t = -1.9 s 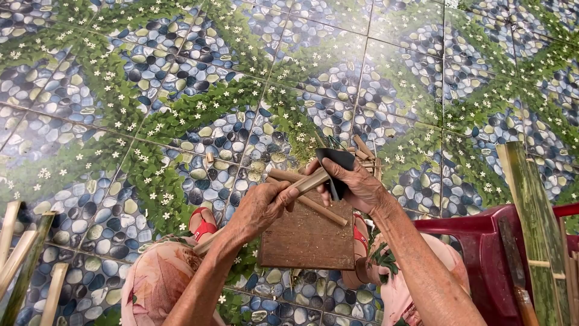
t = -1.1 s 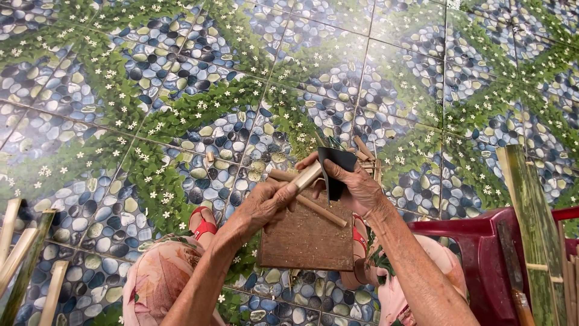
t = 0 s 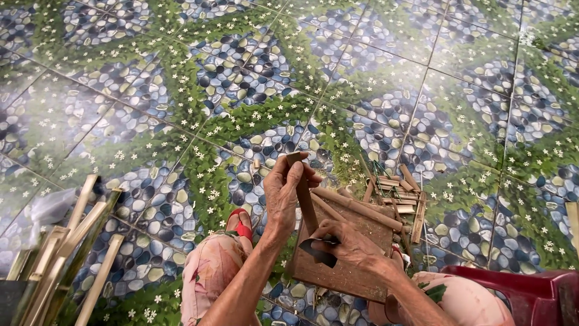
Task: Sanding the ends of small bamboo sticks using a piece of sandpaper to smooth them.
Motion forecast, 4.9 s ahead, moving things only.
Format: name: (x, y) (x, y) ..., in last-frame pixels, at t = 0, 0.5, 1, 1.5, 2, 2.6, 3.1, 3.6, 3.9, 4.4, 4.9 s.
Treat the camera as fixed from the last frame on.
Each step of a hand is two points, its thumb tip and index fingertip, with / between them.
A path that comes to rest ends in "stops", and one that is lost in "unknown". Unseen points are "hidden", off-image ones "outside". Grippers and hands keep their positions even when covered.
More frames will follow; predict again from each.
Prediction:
flat bamboo stick: (304, 199) (302, 203) (324, 204) (327, 221) (320, 223) (321, 218) (319, 224) (304, 222) (303, 220) (306, 222) (317, 222)
black sandpaper piece: (318, 251) (315, 252) (385, 191) (384, 194) (377, 191) (384, 193) (385, 193) (380, 193) (381, 196) (382, 196) (387, 202)
left hand: (298, 164)/(307, 155) (287, 161)/(308, 169) (337, 195)/(343, 200) (347, 208)/(346, 218) (349, 206)/(342, 217) (348, 208)/(339, 220) (351, 211)/(346, 226) (347, 210)/(338, 215) (345, 205)/(334, 210) (344, 204)/(338, 210) (346, 205)/(345, 223)
right hand: (309, 243)/(311, 249) (308, 246)/(308, 248) (373, 178)/(375, 173) (368, 181)/(367, 178) (367, 184)/(362, 187) (368, 179)/(361, 180) (376, 179)/(366, 183) (368, 179)/(364, 176) (365, 183)/(360, 184) (367, 183)/(361, 182) (371, 191)/(361, 182)

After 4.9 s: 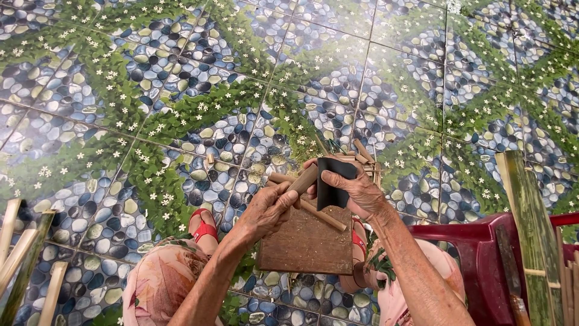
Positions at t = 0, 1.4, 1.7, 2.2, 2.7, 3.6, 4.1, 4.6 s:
flat bamboo stick: (269, 213) (263, 216) (261, 213) (260, 214) (261, 217) (263, 213) (263, 192) (251, 193)
black sandpaper piece: (334, 181) (330, 176) (328, 177) (328, 178) (322, 175) (342, 166) (281, 232) (275, 238)
left hand: (296, 191)/(297, 209) (297, 193)/(295, 200) (295, 190)/(290, 193) (293, 189)/(290, 199) (296, 190)/(293, 198) (290, 188)/(290, 195) (260, 165)/(261, 148) (225, 154)/(246, 154)
right hand: (317, 173)/(307, 165) (315, 160)/(309, 166) (311, 162)/(304, 167) (311, 163)/(306, 169) (310, 163)/(304, 164) (334, 148)/(328, 145) (271, 228)/(266, 232) (262, 237)/(263, 240)

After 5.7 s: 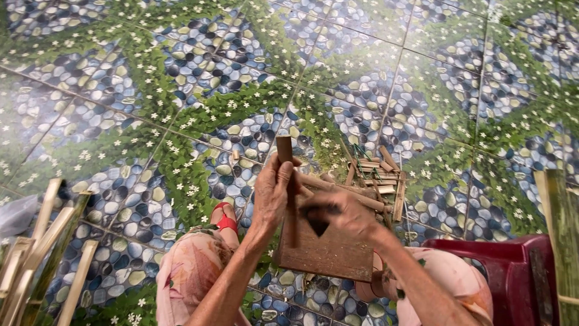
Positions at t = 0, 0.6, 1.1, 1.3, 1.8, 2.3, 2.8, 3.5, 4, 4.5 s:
flat bamboo stick: (289, 188) (304, 211) (310, 213) (310, 213) (311, 215) (311, 213) (309, 218) (290, 223) (289, 217) (300, 202)
black sandpaper piece: (318, 217) (352, 183) (352, 182) (355, 182) (355, 182) (354, 182) (358, 183) (352, 180) (360, 185) (368, 177)
left hand: (292, 165)/(301, 165) (325, 191)/(324, 198) (330, 187)/(331, 199) (330, 193)/(331, 205) (331, 196)/(331, 207) (334, 192)/(332, 205) (336, 199)/(333, 210) (327, 193)/(325, 202) (328, 198)/(325, 205) (324, 190)/(326, 175)
right hand: (308, 213)/(302, 215) (340, 172)/(339, 176) (339, 169)/(338, 178) (346, 164)/(342, 177) (350, 179)/(337, 176) (338, 163)/(337, 174) (347, 162)/(340, 178) (334, 169)/(337, 170) (344, 177)/(341, 178) (354, 166)/(353, 161)

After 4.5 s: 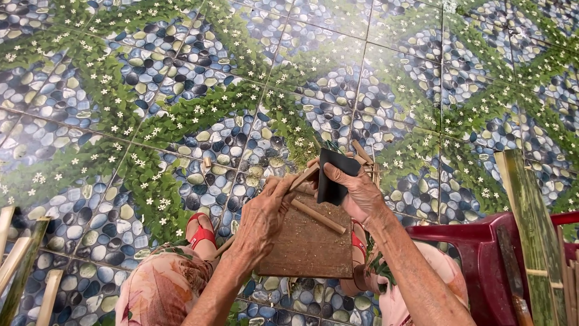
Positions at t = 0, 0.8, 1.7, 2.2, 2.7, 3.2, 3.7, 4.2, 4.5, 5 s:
flat bamboo stick: (269, 206) (267, 217) (269, 220) (267, 221) (264, 203) (248, 187) (248, 190) (244, 180) (248, 183) (278, 185)
black sandpaper piece: (335, 175) (336, 186) (335, 182) (331, 173) (330, 174) (281, 235) (278, 241) (304, 211) (289, 219) (300, 206)
left hand: (292, 193)/(294, 176) (298, 197)/(291, 219) (300, 202)/(294, 226) (301, 199)/(295, 219) (275, 182)/(284, 188) (239, 164)/(245, 155) (222, 162)/(219, 146) (198, 154)/(200, 138) (205, 158)/(206, 142) (241, 165)/(225, 131)
right hand: (320, 165)/(319, 160) (319, 178)/(314, 174) (322, 177)/(312, 187) (317, 165)/(313, 164) (324, 162)/(325, 159) (268, 231)/(269, 232) (265, 239)/(276, 242) (290, 206)/(283, 202) (277, 215)/(279, 213) (294, 205)/(296, 200)

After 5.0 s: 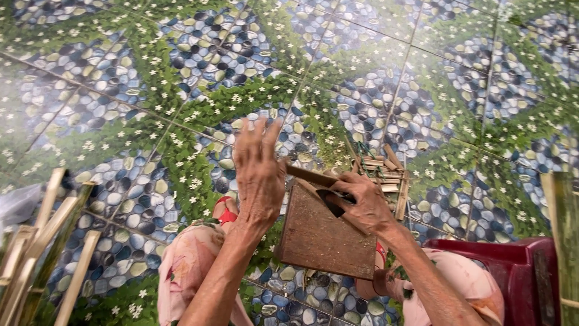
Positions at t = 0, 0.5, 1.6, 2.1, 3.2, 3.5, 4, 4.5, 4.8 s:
flat bamboo stick: (315, 177) (306, 157) (289, 180) (292, 179) (310, 205) (302, 211) (308, 211) stops
black sandpaper piece: (335, 200) (355, 176) (308, 229) (310, 232) (370, 174) stops
left hand: (284, 153)/(276, 118) (296, 171)/(302, 168) (274, 142)/(283, 141) (282, 142)/(295, 147) (336, 189)/(332, 198) (337, 191)/(330, 201) (341, 190)/(334, 204) (340, 187)/(335, 204) (337, 187)/(332, 204)
right hand: (329, 198)/(330, 194) (350, 169)/(351, 170) (299, 224)/(305, 228) (302, 226)/(304, 232) (351, 158)/(348, 159) (354, 160)/(349, 168) (357, 157)/(351, 167) (355, 161)/(347, 166) (353, 160)/(346, 168)

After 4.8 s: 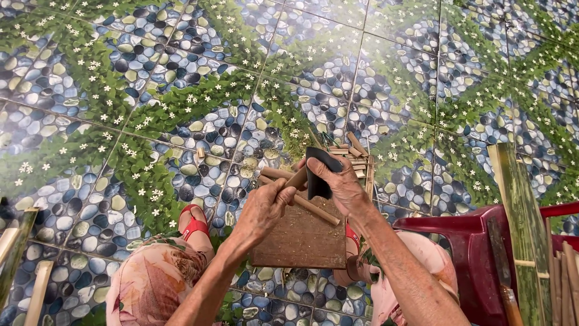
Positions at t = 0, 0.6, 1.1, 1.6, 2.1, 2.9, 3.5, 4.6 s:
flat bamboo stick: (265, 211) (258, 217) (250, 218) (254, 216) (252, 219) (251, 201) (250, 205) (244, 208)
black sandpaper piece: (320, 171) (318, 172) (327, 178) (324, 177) (323, 177) (346, 169) (333, 172) (326, 169)
left hand: (293, 186)/(290, 203) (290, 186)/(284, 201) (289, 194)/(281, 208) (293, 189)/(285, 204) (292, 191)/(285, 208) (296, 182)/(297, 172) stops
right hand: (304, 157)/(299, 166) (300, 161)/(295, 162) (310, 169)/(307, 167) (292, 167)/(301, 160) (298, 170)/(301, 168) (340, 143)/(326, 147) (315, 160)/(310, 154) (312, 157)/(312, 160)

